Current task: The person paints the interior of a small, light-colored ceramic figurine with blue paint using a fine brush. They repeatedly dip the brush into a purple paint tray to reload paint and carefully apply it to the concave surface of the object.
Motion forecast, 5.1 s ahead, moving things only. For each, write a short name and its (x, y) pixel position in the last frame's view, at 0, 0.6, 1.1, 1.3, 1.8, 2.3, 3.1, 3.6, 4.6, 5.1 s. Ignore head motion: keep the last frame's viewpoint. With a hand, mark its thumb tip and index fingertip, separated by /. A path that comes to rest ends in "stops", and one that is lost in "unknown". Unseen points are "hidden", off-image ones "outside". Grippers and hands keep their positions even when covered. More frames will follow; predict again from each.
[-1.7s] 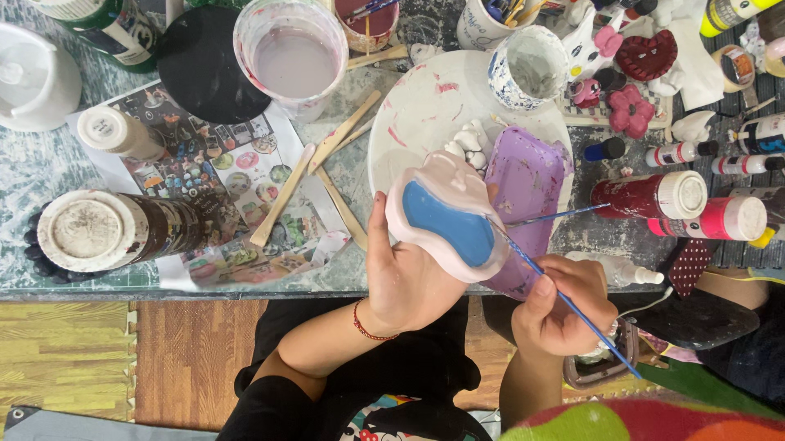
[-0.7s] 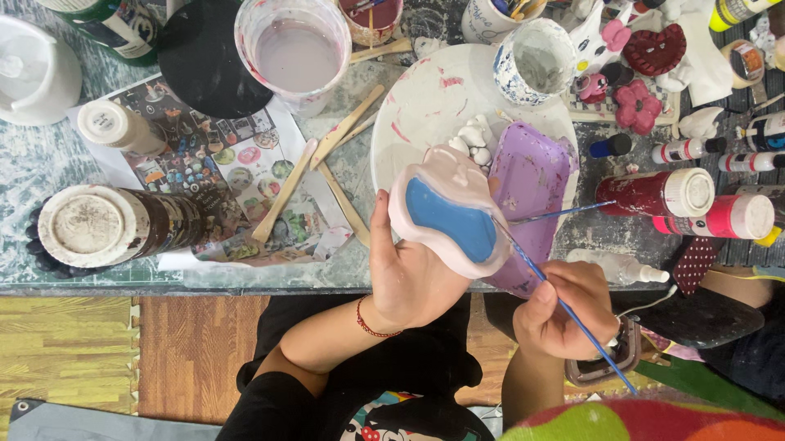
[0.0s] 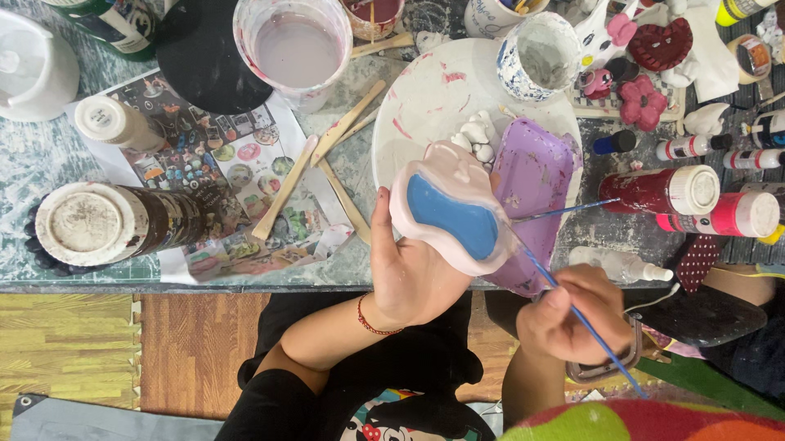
fine blue-handled paintbrush: (574, 310) (567, 291) (569, 306) (568, 306) (563, 307) (561, 307) (575, 289) (577, 293) (570, 309) (572, 296)
right hand: (559, 290)/(587, 289) (553, 269)/(554, 269) (551, 273)/(543, 279) (550, 274)/(540, 276) (550, 274)/(542, 287) (544, 274)/(540, 289) (553, 264)/(587, 270) (554, 267)/(587, 274) (552, 284)/(587, 295) (552, 273)/(588, 278)

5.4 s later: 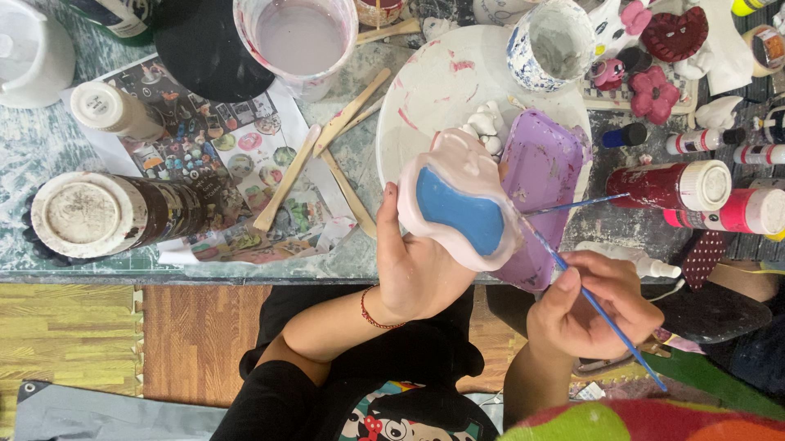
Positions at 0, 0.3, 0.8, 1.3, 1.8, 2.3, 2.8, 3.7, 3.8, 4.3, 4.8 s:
fine blue-handled paintbrush: (586, 294) (576, 289) (596, 295) (592, 283) (583, 291) (561, 285) (562, 287) (562, 288) (572, 299) (577, 298) (584, 294)
right hand: (567, 268)/(602, 279) (554, 260)/(588, 271) (576, 266)/(610, 276) (569, 255)/(599, 267) (566, 264)/(597, 276) (541, 262)/(573, 271) (549, 274)/(584, 279) (547, 266)/(579, 277) (559, 271)/(587, 284) (568, 271)/(594, 285) (577, 272)/(602, 283)

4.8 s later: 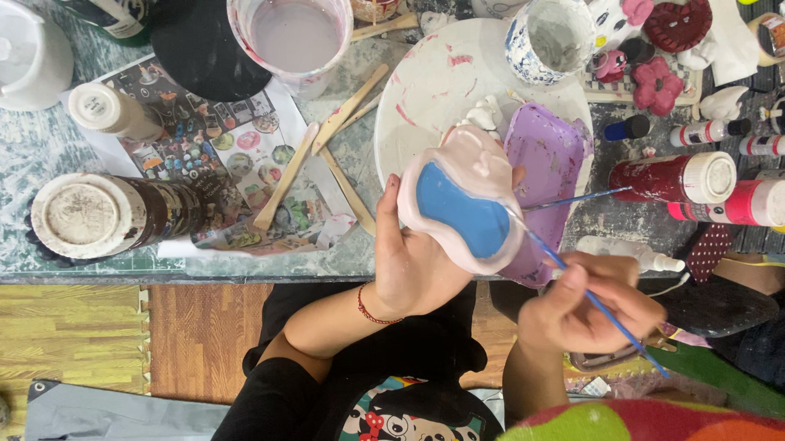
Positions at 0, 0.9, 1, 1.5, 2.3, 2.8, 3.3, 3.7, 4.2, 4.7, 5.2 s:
pale pink ceramic face figurine with blue mouth: (462, 198) (417, 172) (413, 171) (399, 184) (332, 159) (409, 188) (417, 186) stops
fine blue-handled paintbrush: (586, 292) (599, 280) (603, 282) (596, 77) (569, 90) (570, 267) (569, 280) (568, 277) (568, 288) (564, 285) (579, 284)
left hand: (387, 175)/(477, 140) (336, 171)/(405, 109) (332, 168)/(406, 111) (326, 185)/(389, 129) (233, 166)/(315, 81) (325, 184)/(406, 117) (337, 181)/(416, 117) stops
right hand: (579, 269)/(605, 280) (585, 265)/(591, 264) (593, 265)/(597, 265) (592, 67)/(604, 73) (595, 90)/(582, 80) (572, 264)/(571, 258) (567, 272)/(567, 267) (565, 266)/(565, 261) (565, 279)/(567, 274) (561, 274)/(562, 270) (575, 271)/(579, 269)

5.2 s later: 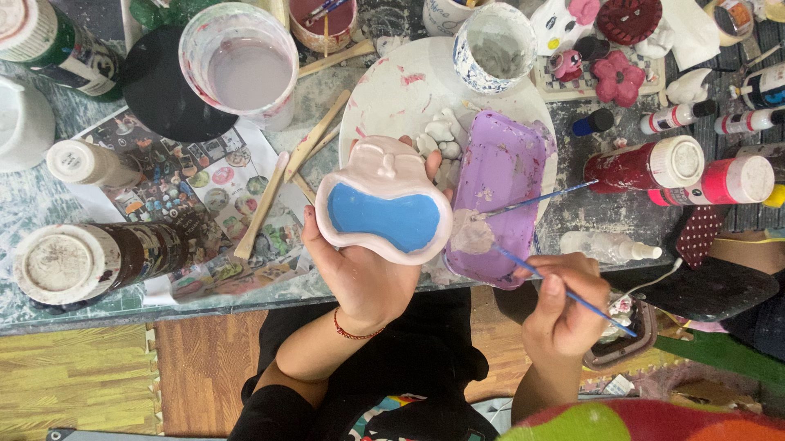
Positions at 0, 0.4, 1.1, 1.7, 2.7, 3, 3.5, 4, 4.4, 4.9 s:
fine blue-handled paintbrush: (554, 284) (551, 290) (565, 298) (565, 307) (563, 310) (560, 292) (536, 289) (530, 287) (533, 288) (556, 283)
right hand: (549, 271)/(553, 269) (545, 277)/(543, 273) (559, 286)/(564, 280) (562, 298)/(565, 290) (565, 305)/(568, 298) (566, 289)/(567, 282) (530, 273)/(533, 271) (523, 273)/(527, 272) (527, 276)/(527, 273) (558, 275)/(565, 271)

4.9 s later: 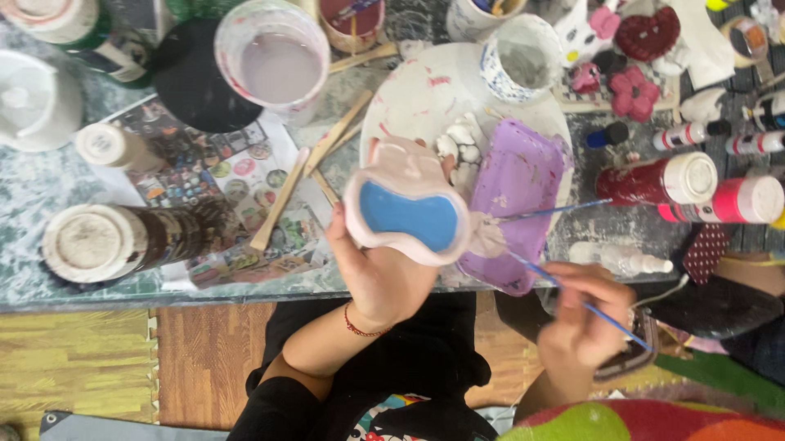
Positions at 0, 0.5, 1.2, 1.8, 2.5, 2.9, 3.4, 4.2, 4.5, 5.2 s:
pale pink ceramic face figurine with blue mouth: (406, 202) (427, 216) (427, 213) (427, 213) (427, 213) (427, 213) (428, 214) (431, 215) (431, 215) (368, 188)
fine blue-handled paintbrush: (568, 292) (544, 290) (492, 276) (498, 280) (497, 282) (496, 280) (505, 284) (528, 294) (538, 295) (574, 256)
left hand: (332, 204)/(390, 138) (354, 212)/(410, 149) (363, 218)/(399, 149) (361, 219)/(399, 146) (362, 220)/(397, 148) (363, 220)/(400, 148) (363, 219)/(401, 149) (352, 213)/(413, 143) (352, 213)/(416, 143) (282, 202)/(335, 125)
right hand: (571, 284)/(578, 281) (551, 306)/(565, 286) (491, 273)/(492, 266) (502, 282)/(501, 274) (508, 294)/(510, 290) (496, 285)/(485, 268) (515, 290)/(511, 287) (537, 306)/(566, 301) (562, 310)/(587, 306) (607, 258)/(605, 271)

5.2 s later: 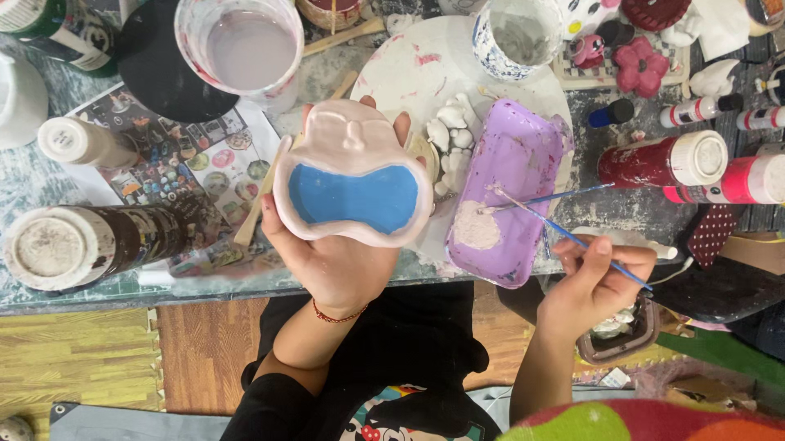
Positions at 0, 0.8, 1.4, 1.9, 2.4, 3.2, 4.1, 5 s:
pale pink ceramic face figurine with blue mouth: (353, 175) (363, 174) (365, 174) (364, 173) (368, 173) (375, 178) (384, 180) (385, 176)
fine blue-handled paintbrush: (573, 239) (566, 242) (558, 250) (561, 244) (568, 241) (580, 247) (585, 244) (574, 236)
left hand: (259, 192)/(314, 106) (271, 191)/(329, 112) (273, 188)/(331, 112) (272, 191)/(331, 113) (275, 188)/(334, 110) (284, 191)/(350, 115) (296, 187)/(353, 111) (298, 181)/(354, 109)
right hand: (607, 241)/(605, 255) (584, 241)/(594, 250) (561, 251)/(587, 259) (573, 244)/(588, 254) (585, 241)/(595, 252) (622, 248)/(613, 259) (605, 243)/(616, 255) (589, 233)/(603, 247)

